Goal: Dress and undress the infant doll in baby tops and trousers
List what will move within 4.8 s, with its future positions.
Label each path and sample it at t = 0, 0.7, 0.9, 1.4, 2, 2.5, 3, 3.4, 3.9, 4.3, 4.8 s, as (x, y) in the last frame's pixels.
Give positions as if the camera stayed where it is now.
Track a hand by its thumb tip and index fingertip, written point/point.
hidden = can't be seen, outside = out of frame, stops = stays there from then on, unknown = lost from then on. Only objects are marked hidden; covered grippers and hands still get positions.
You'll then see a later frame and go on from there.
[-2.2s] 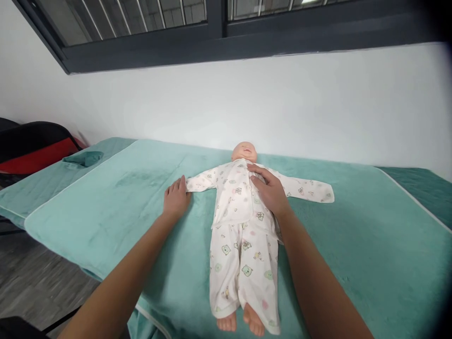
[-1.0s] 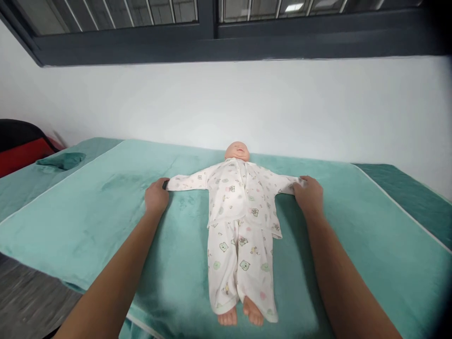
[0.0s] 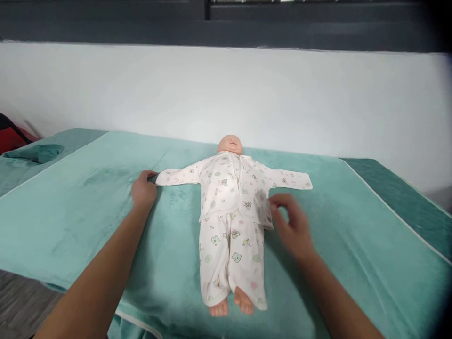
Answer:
right hand: (276, 208)/(273, 204) (213, 296)/(224, 305) (221, 297)/(223, 316) (227, 299)/(212, 299) (241, 314)/(229, 313) (256, 307)/(255, 313) (264, 319)/(260, 323) (247, 303)/(246, 287) (250, 301)/(254, 291) (263, 311)/(253, 297) (255, 305)/(245, 294)

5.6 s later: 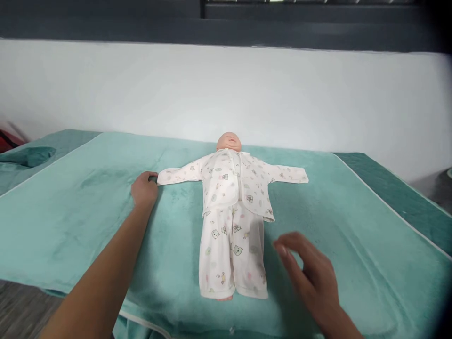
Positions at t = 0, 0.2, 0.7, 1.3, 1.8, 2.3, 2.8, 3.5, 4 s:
left hand: (151, 183)/(157, 176) (150, 183)/(155, 175) (162, 175)/(164, 171) (209, 152)/(212, 152) (228, 148)/(226, 152) (231, 144)/(230, 146) (228, 146)/(230, 149) (228, 148)/(229, 147) (229, 148)/(225, 146)
right hand: (279, 247)/(274, 250) (256, 169)/(258, 173) (241, 153)/(244, 159) (238, 148)/(236, 151) (234, 150)/(231, 150) (236, 146)/(233, 146) (236, 148)/(232, 148) (233, 150)/(230, 150) (231, 152)/(227, 157)

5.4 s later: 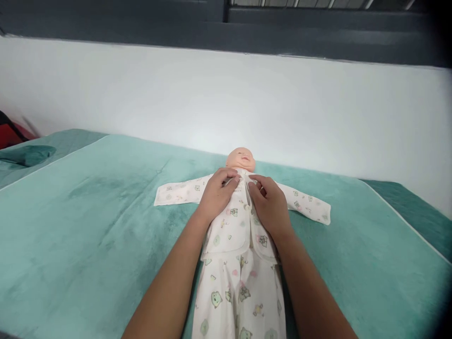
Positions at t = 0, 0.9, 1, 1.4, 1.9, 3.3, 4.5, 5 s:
white printed baby top: (239, 212) (244, 212) (244, 212) (244, 212) (245, 213) (246, 213) (250, 213) (250, 214)
left hand: (238, 177)/(242, 179) (245, 181)/(244, 191) (246, 181)/(245, 191) (249, 182)/(246, 195) (243, 186)/(246, 193) (250, 214)/(246, 215) (259, 210)/(250, 210) (259, 212)/(247, 210)
right hand: (250, 185)/(247, 181) (251, 188)/(249, 188) (250, 189)/(249, 187) (245, 194)/(247, 182) (253, 192)/(250, 183) (261, 224)/(267, 227) (257, 203)/(259, 218) (250, 220)/(254, 214)

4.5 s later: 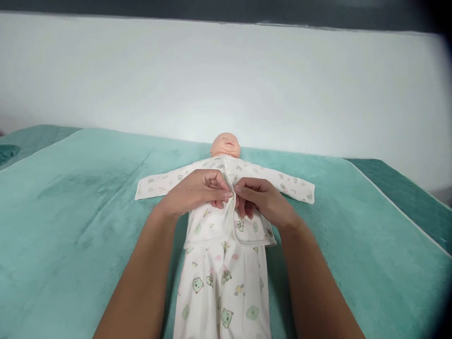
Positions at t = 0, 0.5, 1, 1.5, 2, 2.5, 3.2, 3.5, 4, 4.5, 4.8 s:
left hand: (236, 195)/(229, 195) (237, 196)/(226, 196) (237, 196)/(225, 191) (233, 193)/(231, 192) (229, 195)/(232, 195) (231, 191)/(233, 193) (227, 170)/(237, 165) (227, 168)/(231, 157) (225, 168)/(229, 158) (224, 167)/(228, 157) (204, 174)/(209, 166)
right hand: (235, 188)/(238, 203) (228, 206)/(234, 199) (227, 206)/(234, 196) (233, 195)/(234, 196) (232, 193)/(233, 192) (233, 192)/(233, 191) (240, 177)/(235, 164) (232, 180)/(230, 161) (228, 168)/(223, 159) (228, 169)/(225, 159) (245, 172)/(240, 163)

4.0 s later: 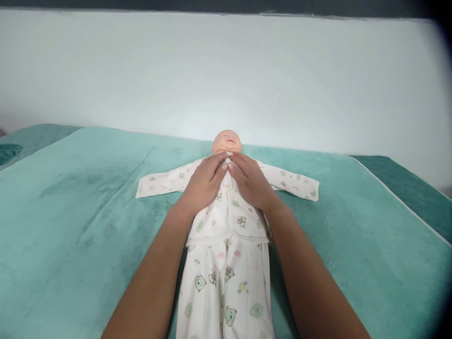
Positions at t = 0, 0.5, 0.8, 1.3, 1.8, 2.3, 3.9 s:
white printed baby top: (229, 198) (229, 197) (227, 198) (229, 192) (229, 193) (229, 194) (233, 181)
left hand: (227, 165)/(231, 155) (226, 164)/(230, 154) (205, 172)/(210, 163) (156, 198)/(150, 181) (140, 197)/(147, 178) (167, 203)/(171, 198) (189, 186)/(191, 184)
right hand: (230, 166)/(224, 156) (230, 166)/(227, 156) (247, 169)/(242, 160) (304, 192)/(305, 185) (318, 191)/(319, 185) (265, 197)/(263, 199) (316, 188)/(318, 180)

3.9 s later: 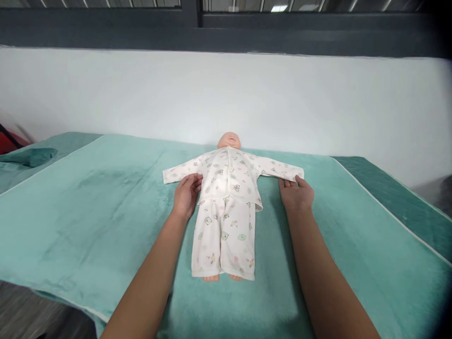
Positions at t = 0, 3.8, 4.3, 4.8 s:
white garment with teal prints: hidden outside (201, 300) (222, 283)
left hand: (196, 176)/(197, 175) outside (174, 262)/(189, 233) (176, 256)/(190, 238)
right hand: (295, 178)/(297, 173) (281, 303)/(276, 285) outside/(219, 205) (221, 262)/(240, 213)

